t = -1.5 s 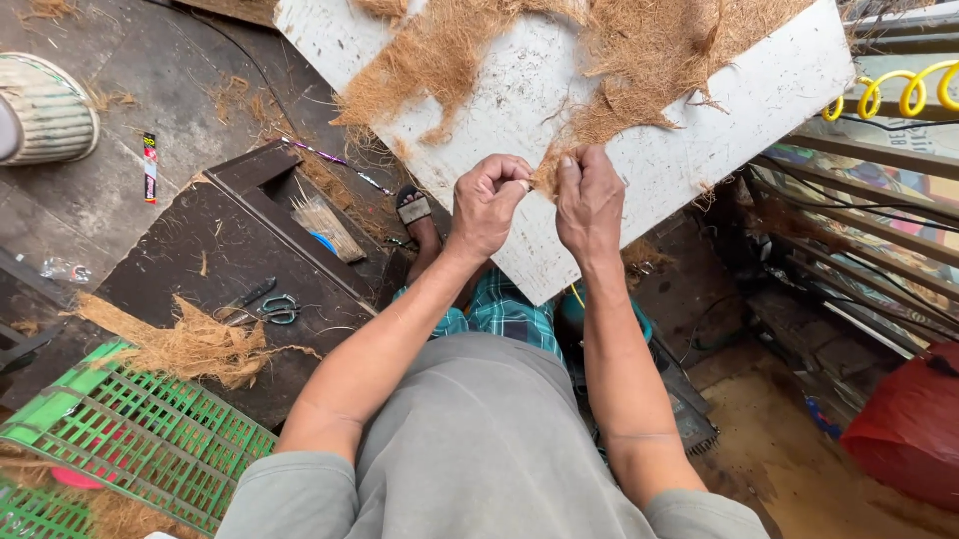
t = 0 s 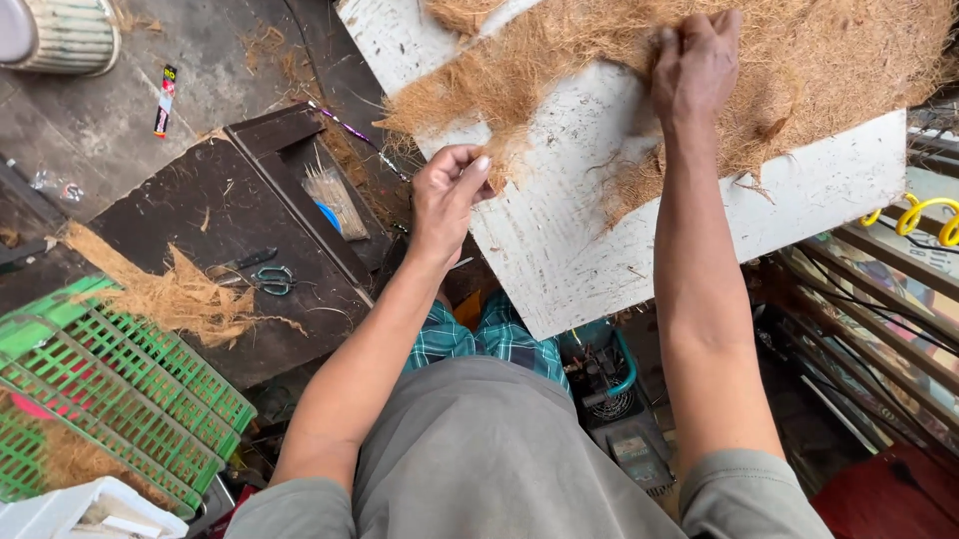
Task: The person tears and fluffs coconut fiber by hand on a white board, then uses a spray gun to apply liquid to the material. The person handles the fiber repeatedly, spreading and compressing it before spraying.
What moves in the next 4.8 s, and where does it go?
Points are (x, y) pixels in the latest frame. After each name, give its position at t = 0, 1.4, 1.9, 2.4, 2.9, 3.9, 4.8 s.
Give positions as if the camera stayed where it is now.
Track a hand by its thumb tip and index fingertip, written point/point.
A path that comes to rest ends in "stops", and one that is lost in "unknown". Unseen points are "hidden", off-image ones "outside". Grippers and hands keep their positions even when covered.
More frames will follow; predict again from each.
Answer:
small coconut fiber tuft: (502, 162) (613, 76) (603, 67) (580, 46) hidden hidden hidden
coconut fiber clump: (462, 13) (462, 13) (462, 13) (462, 13) outside (497, 125) (469, 236)
left hand: (486, 166)/(488, 158) (554, 113)/(563, 62) (553, 112)/(572, 72) (543, 108)/(566, 69) outside (453, 127)/(466, 142) (448, 236)/(451, 242)
right hand: (667, 31)/(675, 45) (619, 100)/(631, 96) (583, 95)/(593, 102) (584, 82)/(583, 56) (589, 83)/(595, 62) (489, 188)/(482, 180) (746, 277)/(747, 280)

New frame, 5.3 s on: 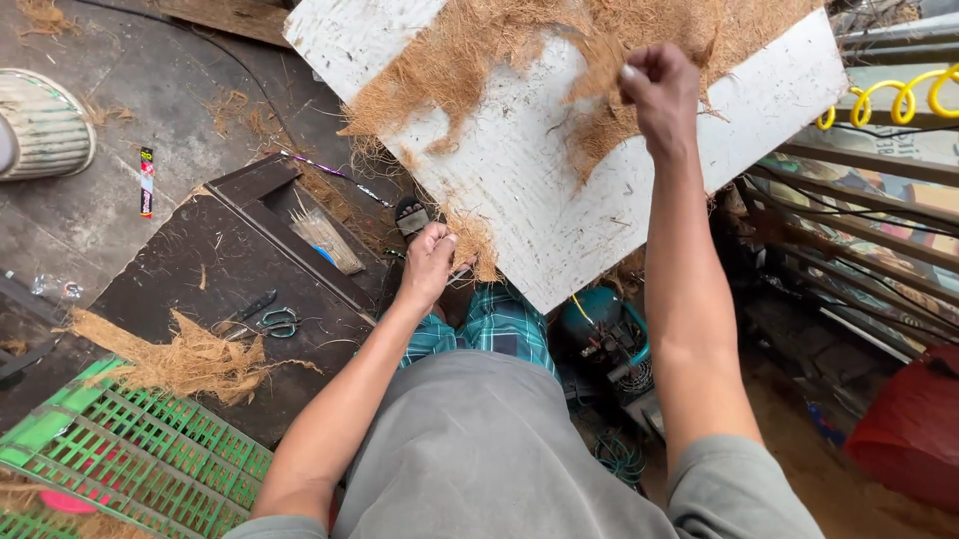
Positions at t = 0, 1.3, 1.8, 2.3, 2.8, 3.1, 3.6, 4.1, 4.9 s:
coconut fiber clump: (470, 243) (457, 159) (384, 161) (392, 139) (551, 125) hidden hidden hidden hidden
pointed coconut fiber scrap: (602, 67) (556, 48) (556, 48) hidden hidden hidden hidden hidden hidden
left hand: (452, 238)/(447, 249) (439, 161)/(437, 160) (368, 169)/(370, 171) (389, 147)/(391, 149) (502, 183)/(485, 190) (465, 211)/(455, 218) (495, 176)/(494, 172) (516, 191)/(513, 175) (567, 171)/(573, 154)
right hand: (625, 71)/(627, 67) (525, 177)/(524, 169) outside (660, 4)/outside (576, 116)/(573, 122) (657, 106)/(656, 103) (634, 102)/(648, 91) (546, 188)/(542, 183) unknown

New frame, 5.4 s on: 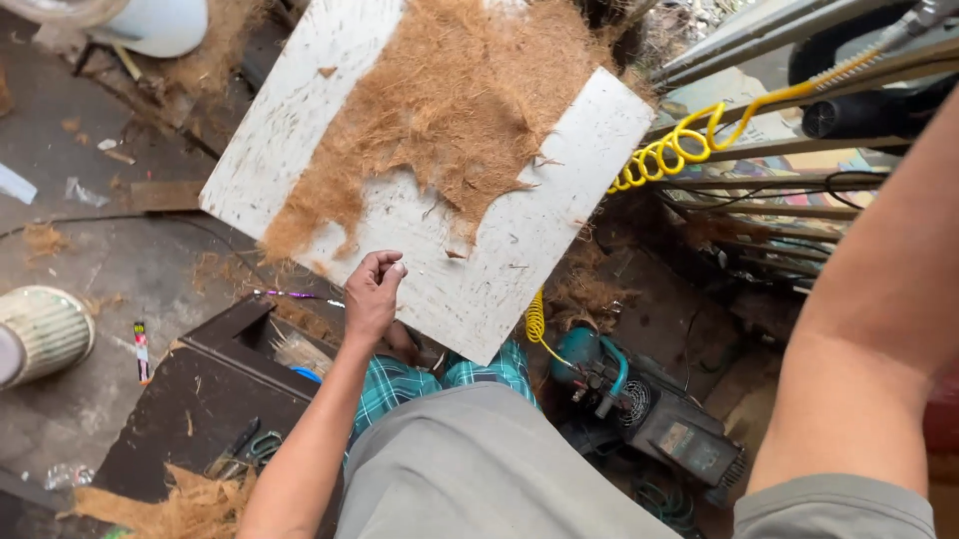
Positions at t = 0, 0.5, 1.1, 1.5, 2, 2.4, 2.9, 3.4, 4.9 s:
metal spray gun with cup: hidden (812, 98) (518, 282) (483, 247) (446, 244) (402, 270) (420, 264) (535, 300) (457, 257)
yellow coiled air hose: (676, 156) (640, 232) (526, 353) (503, 336) (471, 349) (458, 352) (450, 367) (497, 377) hidden
left hand: (396, 268)/(398, 255) (381, 284)/(380, 272) (367, 273)/(365, 258) (331, 311)/(329, 298) (312, 329)/(310, 316) (291, 339)/(289, 325) (259, 349)/(255, 332) (358, 231)/(354, 210) unknown

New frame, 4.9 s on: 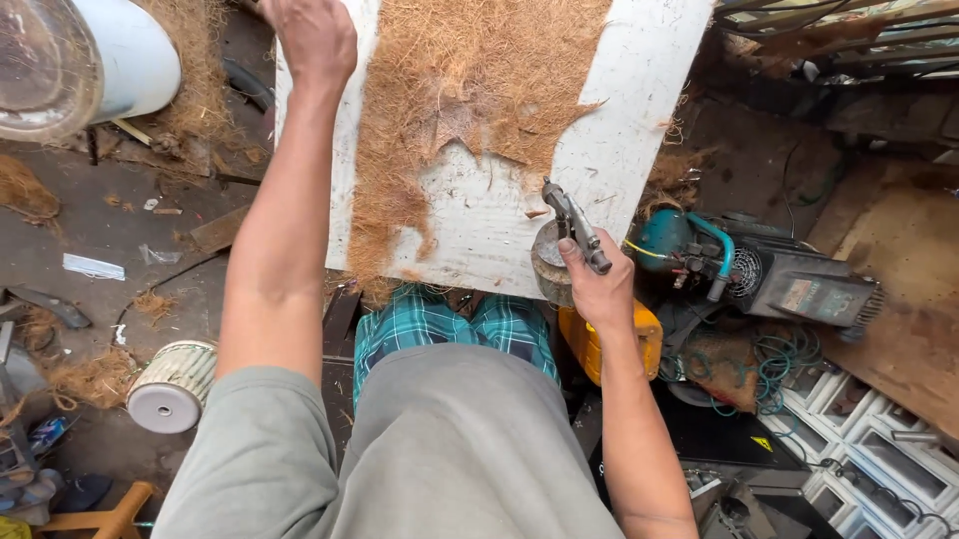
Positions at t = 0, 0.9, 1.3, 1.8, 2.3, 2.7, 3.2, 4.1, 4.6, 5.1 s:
metal spray gun with cup: (566, 247) (527, 178) (508, 232) (459, 259) (497, 199) (533, 183) (580, 188) (574, 232) (471, 288) (440, 304)
yellow coiled air hose: hidden (561, 325) (560, 326) (560, 327) (554, 313) (549, 301) (568, 293) (590, 327) (577, 340) (553, 355)
thin coconut fiber strip: hidden hidden hidden hidden hidden hidden outside (333, 182) (285, 204) (275, 242)
right hand: (564, 240)/(570, 250) (515, 161)/(527, 166) (497, 230)/(507, 222) (434, 273)/(450, 269) (484, 198)/(497, 183) (526, 173)/(534, 185) (593, 187)/(594, 179) (572, 220)/(580, 235) (450, 305)/(462, 297) (422, 317)/(439, 309)

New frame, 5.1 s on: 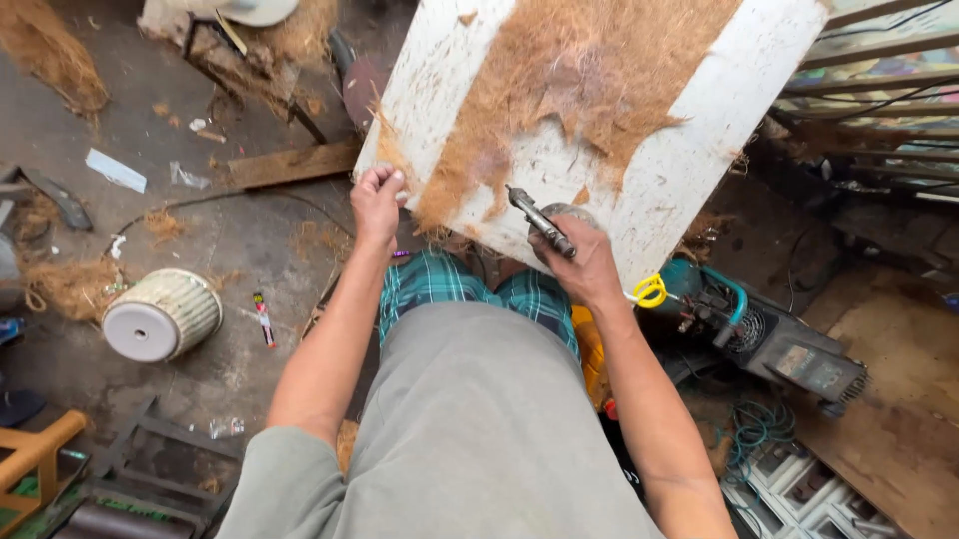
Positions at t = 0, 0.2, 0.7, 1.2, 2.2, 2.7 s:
metal spray gun with cup: (547, 228) (571, 182) (600, 123) (607, 110) (672, 29) (718, 83)
yellow coiled air hose: (647, 292) (655, 289) (690, 253) (699, 233) (706, 220) (710, 215)
thin coconut fiber strip: (390, 147) (406, 145) (416, 148) (412, 134) (435, 122) (444, 119)
left hand: (400, 175)/(399, 172) (415, 177)/(412, 175) (422, 183)/(419, 178) (418, 168)/(415, 162) (434, 153)/(437, 151) (438, 146)/(442, 145)
right hand: (528, 235)/(542, 234) (540, 181)/(552, 191) (581, 101)/(603, 124) (590, 86)/(612, 104) outside/(674, 5) (723, 39)/(728, 69)

